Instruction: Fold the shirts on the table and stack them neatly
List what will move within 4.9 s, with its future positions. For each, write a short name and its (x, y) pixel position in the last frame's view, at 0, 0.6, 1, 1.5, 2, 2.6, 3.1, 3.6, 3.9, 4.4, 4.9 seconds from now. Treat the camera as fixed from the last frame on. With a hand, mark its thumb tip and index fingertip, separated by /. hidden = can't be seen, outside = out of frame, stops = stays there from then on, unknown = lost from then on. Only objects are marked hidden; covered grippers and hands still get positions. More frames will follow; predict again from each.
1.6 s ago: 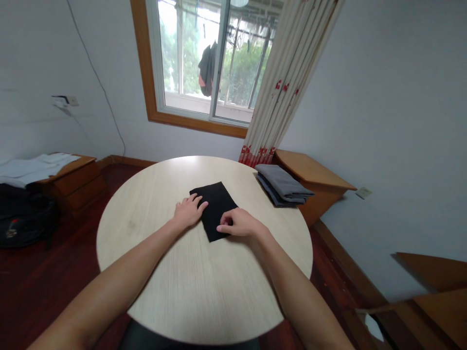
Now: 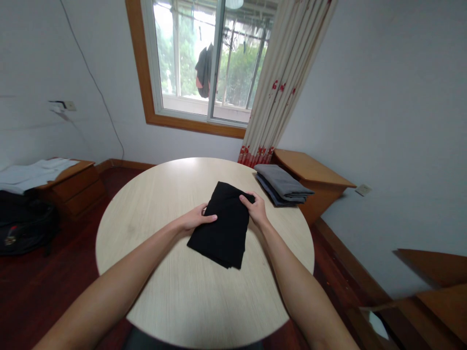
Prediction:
black shirt: (224, 227) (217, 220) (219, 219) (218, 208) (250, 146) (285, 174) (288, 177) stops
left hand: (219, 217)/(221, 208) (200, 200)/(196, 196) (207, 205)/(203, 188) (199, 196)/(194, 191) (195, 197)/(193, 196) (199, 202)/(197, 202) (213, 199)/(213, 196) (209, 206)/(209, 199) (209, 207)/(210, 200) (209, 206)/(210, 202) (206, 198)/(210, 202)
right hand: (240, 195)/(242, 194) (241, 221)/(252, 229) (238, 209)/(238, 197) (235, 192)/(237, 191) (268, 135)/(271, 135) (302, 176)/(307, 175) (223, 203)/(226, 196) (221, 208)/(222, 202) stops

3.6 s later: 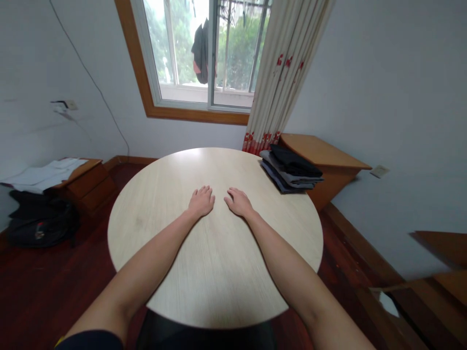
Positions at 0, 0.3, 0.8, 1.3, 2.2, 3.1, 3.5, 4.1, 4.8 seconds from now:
black shirt: (294, 161) (294, 161) (294, 161) (294, 161) (294, 161) (220, 187) (226, 220) (226, 225) (218, 222)
left hand: (214, 196)/(214, 190) (214, 197)/(214, 191) (213, 196)/(215, 192) (209, 188)/(215, 193) (213, 194)/(217, 199) (206, 184)/(211, 184) (181, 168)/(188, 171) (210, 200)/(206, 195) (200, 191)/(199, 181)
right hand: (225, 198)/(226, 192) (226, 198)/(226, 192) (225, 198)/(226, 192) (226, 199)/(226, 192) (273, 172)/(278, 163) (236, 199)/(236, 196) (250, 178)/(245, 183) (238, 206)/(237, 204) (233, 207)/(233, 196)

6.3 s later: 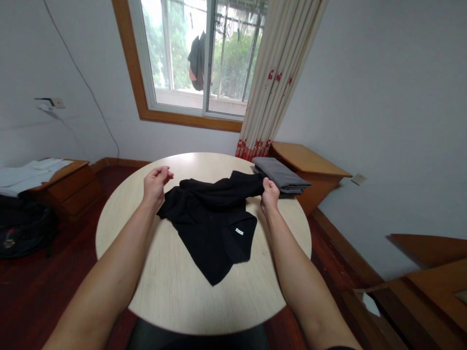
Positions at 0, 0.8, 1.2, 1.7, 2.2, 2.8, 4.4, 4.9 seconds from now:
black shirt: (215, 216) (214, 227) (216, 195) (212, 200) (216, 235) (205, 201) hidden (147, 178)
left hand: (170, 168)/(169, 170) (197, 204)/(200, 197) (168, 169)/(168, 169) (170, 171)/(170, 171) (209, 209)/(212, 195) (168, 179)/(169, 172) unknown
right hand: (266, 178)/(261, 183) (231, 207)/(231, 204) (263, 181)/(264, 182) (259, 182)/(259, 184) (240, 187)/(239, 188) (248, 198)/(243, 184) (231, 196)/(230, 196) (264, 182)/(262, 179)

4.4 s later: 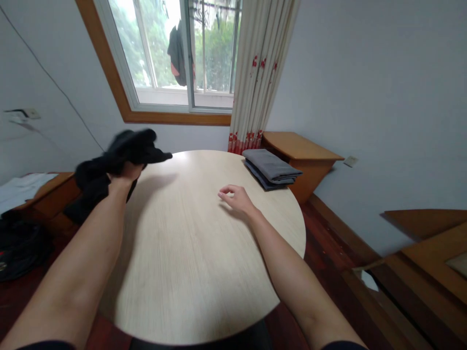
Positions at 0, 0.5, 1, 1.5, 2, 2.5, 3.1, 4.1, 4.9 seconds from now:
black shirt: hidden (132, 184) (117, 192) stops
gray printed T-shirt: (271, 164) (271, 164) (271, 164) (258, 165) (216, 197) (217, 196) (204, 194) (197, 218) (196, 222)
right hand: (219, 194)/(219, 195) (252, 176)/(250, 174) (268, 181)/(275, 171) (249, 174)/(244, 166) (221, 185)/(218, 187) (226, 198)/(219, 178) (225, 200)/(219, 193) (221, 190)/(223, 184) (219, 202)/(216, 202)

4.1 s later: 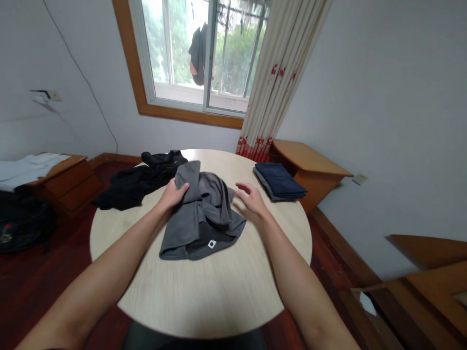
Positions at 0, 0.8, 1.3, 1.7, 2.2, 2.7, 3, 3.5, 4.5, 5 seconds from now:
gray printed T-shirt: (204, 214) (203, 218) (204, 223) (207, 227) (204, 223) (205, 209) (202, 212) (202, 212) (204, 208) (202, 208)
left hand: (190, 180)/(184, 176) (198, 191)/(198, 193) (192, 183)/(191, 184) (213, 211)/(212, 189) (200, 196)/(196, 184) (172, 168)/(171, 162) (185, 182)/(181, 174) (193, 198)/(191, 190) (193, 199)/(190, 183) (189, 191)/(190, 191)
right hand: (234, 190)/(235, 184) (229, 201)/(226, 201) (242, 188)/(243, 180) (230, 200)/(229, 199) (225, 203)/(227, 204) (262, 176)/(258, 180) (253, 180)/(251, 184) (231, 203)/(230, 196) (233, 205)/(236, 190) (233, 196)/(236, 197)

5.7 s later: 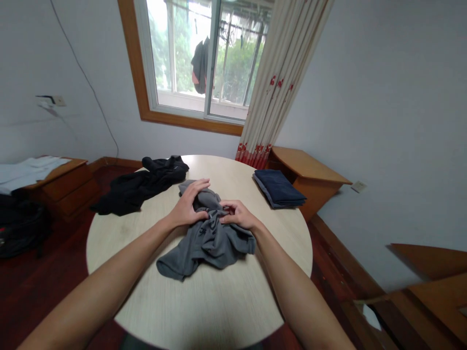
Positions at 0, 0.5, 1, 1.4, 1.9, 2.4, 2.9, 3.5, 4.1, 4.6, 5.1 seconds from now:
gray printed T-shirt: (207, 232) (222, 229) (133, 126) (142, 178) (140, 183) stops
navy blue shirt: (279, 187) (279, 187) (279, 187) (279, 187) (280, 185) (258, 183) (220, 209) (214, 206) (215, 224) (211, 234) (210, 234)
left hand: (212, 213)/(212, 187) (209, 203)/(212, 191) (164, 138)/(146, 122) (181, 180)/(171, 166) (189, 202)/(189, 197) (195, 208)/(193, 190) (201, 204)/(199, 200) (186, 204)/(196, 195) (190, 217)/(187, 216) (193, 197)/(191, 186) (198, 209)/(195, 196)
right hand: (219, 223)/(215, 213) (238, 191)/(237, 192) (246, 189)/(245, 193) (264, 190)/(261, 188) (273, 198)/(276, 191) (263, 184)/(261, 178) (241, 193)/(235, 195) (243, 212)/(232, 203) (240, 215)/(243, 218) (234, 201)/(233, 198) (222, 216)/(218, 205)

